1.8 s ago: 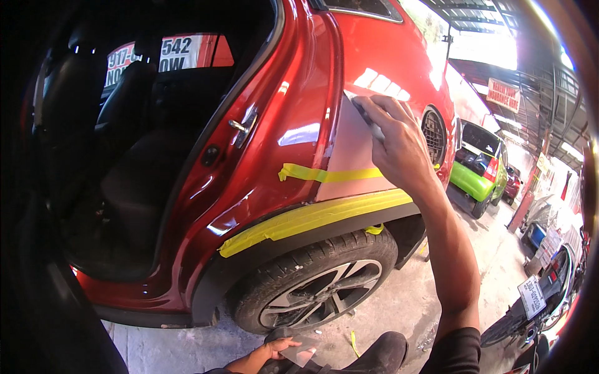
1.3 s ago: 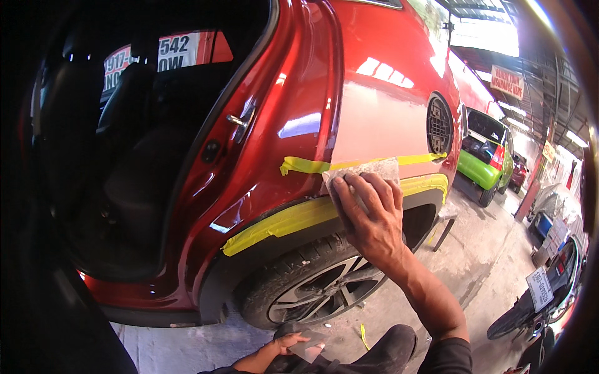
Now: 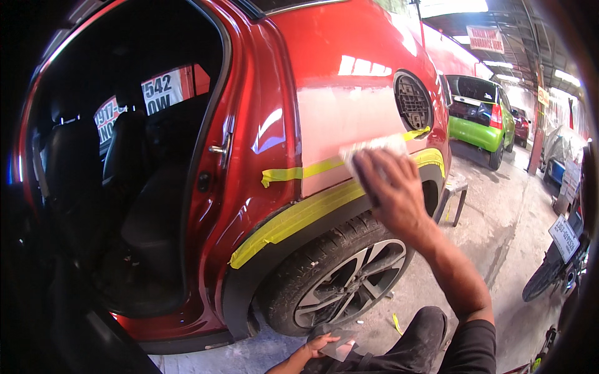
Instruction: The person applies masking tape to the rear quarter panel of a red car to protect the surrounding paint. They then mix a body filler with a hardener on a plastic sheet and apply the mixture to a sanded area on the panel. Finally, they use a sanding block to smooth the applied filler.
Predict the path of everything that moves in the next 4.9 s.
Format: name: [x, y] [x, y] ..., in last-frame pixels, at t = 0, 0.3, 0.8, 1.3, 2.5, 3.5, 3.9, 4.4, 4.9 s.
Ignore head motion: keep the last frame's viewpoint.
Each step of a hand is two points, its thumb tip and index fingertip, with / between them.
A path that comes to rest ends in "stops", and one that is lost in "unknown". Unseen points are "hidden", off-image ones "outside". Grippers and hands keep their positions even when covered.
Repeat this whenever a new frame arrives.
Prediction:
black-handled filler spreader: [373, 159] [331, 99] [342, 183] [356, 104] [353, 160] [347, 177] [390, 108] [379, 142] [363, 132]
right hand: [366, 185]/[360, 155] [352, 114]/[323, 86] [334, 213]/[324, 187] [373, 122]/[350, 90] [358, 181]/[350, 147] [341, 209]/[330, 181] [398, 127]/[381, 96] [383, 167]/[370, 137] [375, 152]/[365, 120]

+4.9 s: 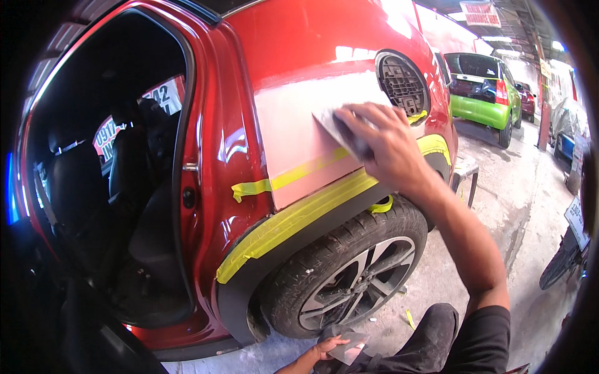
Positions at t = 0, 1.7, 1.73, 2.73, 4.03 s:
black-handled filler spreader: [343, 127] [399, 261] [396, 261] [393, 79] [382, 108]
metal mixing plate with pink filler: [349, 347] [332, 264] [332, 265] [315, 280] [318, 281]
left hand: [348, 341]/[349, 337] [321, 262]/[315, 242] [322, 264]/[315, 243] [310, 274]/[314, 258] [313, 275]/[315, 261]
right hand: [361, 148]/[343, 113] [396, 288]/[385, 269] [393, 290]/[382, 271] [409, 93]/[385, 70] [397, 133]/[374, 99]

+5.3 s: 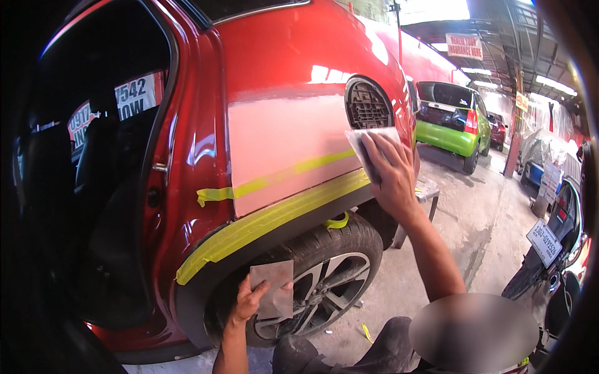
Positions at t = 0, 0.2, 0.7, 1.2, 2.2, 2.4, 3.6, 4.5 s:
black-handled filler spreader: [373, 149] [346, 107] [357, 160] [346, 123] [350, 125] [320, 111] [322, 299] [332, 114]
metal mixing plate with pink filler: [272, 290] [272, 290] [273, 292] [273, 289] [272, 290] [273, 290] [288, 282] [308, 360]
left hand: [267, 284]/[269, 270] [268, 283]/[270, 268] [268, 285]/[270, 273] [268, 283]/[270, 270] [267, 283]/[271, 269] [268, 284]/[272, 269] [279, 288]/[278, 277] [303, 353]/[306, 351]
right hand: [373, 169]/[363, 135] [359, 127]/[339, 97] [356, 182]/[347, 154] [360, 142]/[340, 107] [354, 145]/[339, 111] [338, 129]/[317, 97] [334, 323]/[310, 307] [354, 129]/[324, 99]

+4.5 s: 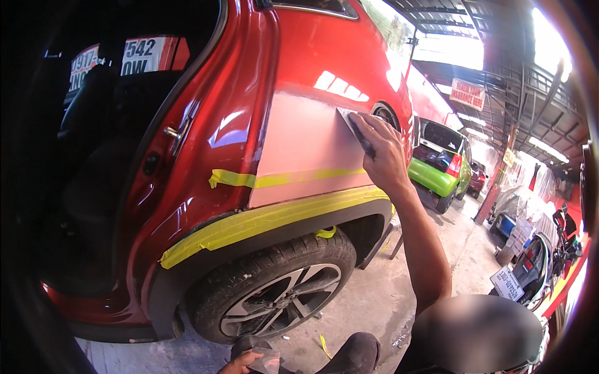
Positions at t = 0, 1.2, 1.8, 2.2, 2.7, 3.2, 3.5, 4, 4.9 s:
black-handled filler spreader: [358, 130] [352, 126] [367, 181] [363, 128] [365, 179] [381, 141] [361, 127] [362, 186] [348, 186]
right hand: [372, 149]/[356, 115] [366, 145]/[350, 110] [363, 194]/[359, 168] [373, 148]/[361, 115] [357, 196]/[358, 168] [388, 161]/[380, 128] [370, 148]/[357, 116] [355, 203]/[356, 176] [342, 204]/[341, 171]

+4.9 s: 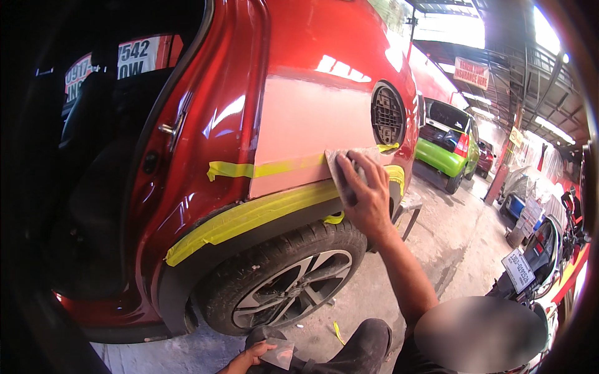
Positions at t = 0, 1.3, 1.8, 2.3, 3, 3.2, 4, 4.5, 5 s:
black-handled filler spreader: [351, 169] [329, 181] [326, 117] [301, 122] [342, 288] [322, 332] [322, 330] [353, 309] [370, 284]
metal mixing plate with pink filler: [277, 352] [276, 351] [273, 348] [272, 350] [272, 349] [274, 342] [292, 333] [304, 301] [324, 293]
left hand: [276, 346]/[276, 343] [279, 348]/[280, 346] [267, 343]/[268, 340] [272, 345]/[274, 343] [267, 344]/[270, 342] [267, 336]/[268, 334] [293, 329]/[289, 323] [301, 297]/[297, 284] [321, 288]/[314, 274]
right hand: [346, 189]/[342, 155] [322, 204]/[321, 170] [337, 141]/[329, 99] [311, 146]/[305, 107] [338, 304]/[345, 281] [326, 331]/[324, 316] [322, 328]/[316, 320] [350, 318]/[346, 303] [371, 300]/[367, 279]

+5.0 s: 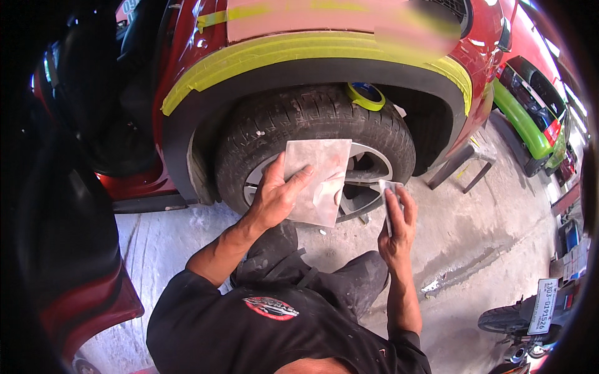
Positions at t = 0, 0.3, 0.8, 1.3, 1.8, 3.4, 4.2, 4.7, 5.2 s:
black-handled filler spreader: [389, 202] [350, 205] [460, 118] outside outside [407, 35] outside [435, 79] [341, 252]
metal mixing plate with pink filler: [316, 181] [323, 189] [284, 249] [296, 251] [294, 255] [296, 258] [297, 258] [294, 256] [295, 234]
left hand: [311, 171]/[314, 154] [314, 189]/[313, 175] [283, 236]/[288, 229] [290, 239]/[294, 232] [292, 248]/[295, 241] [295, 250]/[297, 240] [295, 250]/[298, 240] [291, 248]/[295, 242] [295, 226]/[298, 219]
right hand: [384, 224]/[385, 193] [346, 248]/[331, 208] [453, 132]/[457, 103] outside outside [400, 59]/[388, 26] [389, 2]/outside [424, 96]/[425, 57] [338, 252]/[345, 236]

